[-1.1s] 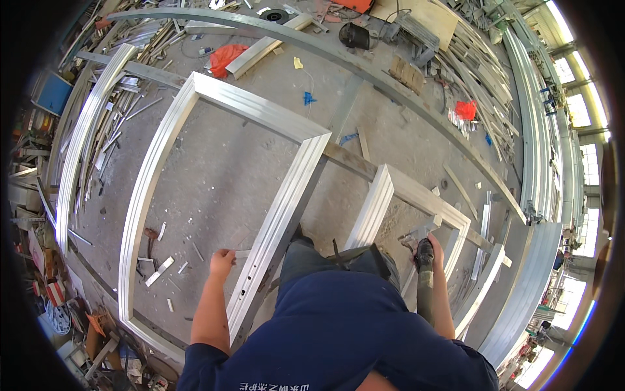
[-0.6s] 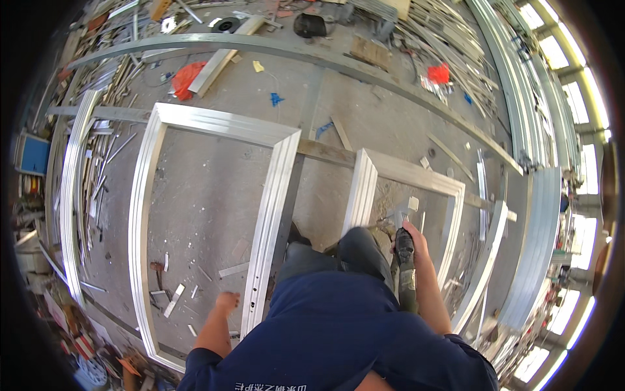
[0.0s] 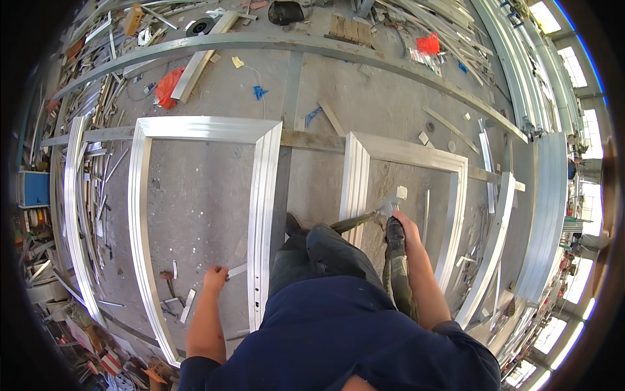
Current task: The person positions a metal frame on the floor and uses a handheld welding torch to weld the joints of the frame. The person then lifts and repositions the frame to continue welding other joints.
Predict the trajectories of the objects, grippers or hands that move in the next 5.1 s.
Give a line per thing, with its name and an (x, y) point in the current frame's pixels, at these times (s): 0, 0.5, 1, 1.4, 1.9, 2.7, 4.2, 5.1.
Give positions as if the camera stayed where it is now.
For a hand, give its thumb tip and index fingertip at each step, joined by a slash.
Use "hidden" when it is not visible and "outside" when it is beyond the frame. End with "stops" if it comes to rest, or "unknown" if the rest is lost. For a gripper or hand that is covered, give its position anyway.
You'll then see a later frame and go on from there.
handheld welding torch with sleeved cable: (394, 219) (375, 178) (349, 156) (329, 149) (346, 161) (345, 176) (246, 334) (250, 291)
left hand: (226, 270)/(225, 273) (234, 281)/(235, 284) (299, 299)/(296, 303) (255, 327)/(252, 331) (244, 357)/(240, 350) (158, 249)/(157, 254) (192, 130)/(189, 132) (146, 135)/(147, 133)
right hand: (395, 210)/(389, 221) (378, 169)/(372, 182) (347, 142)/(348, 157) (325, 140)/(329, 155) (344, 154)/(343, 169) (349, 169)/(343, 180) (226, 331)/(242, 338) (232, 280)/(246, 295)

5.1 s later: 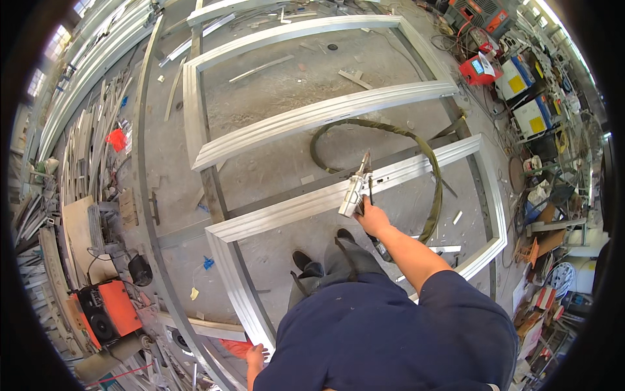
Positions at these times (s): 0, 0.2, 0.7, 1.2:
handheld welding torch with sleeved cable: (358, 193) (335, 182) (323, 190) (318, 189)
left hand: (261, 345)/(262, 345) (260, 350)/(260, 352) (278, 314)/(278, 319) (263, 307)/(264, 312)
right hand: (354, 215)/(366, 195) (336, 204)/(344, 187) (331, 200)/(333, 195) (327, 200)/(331, 192)

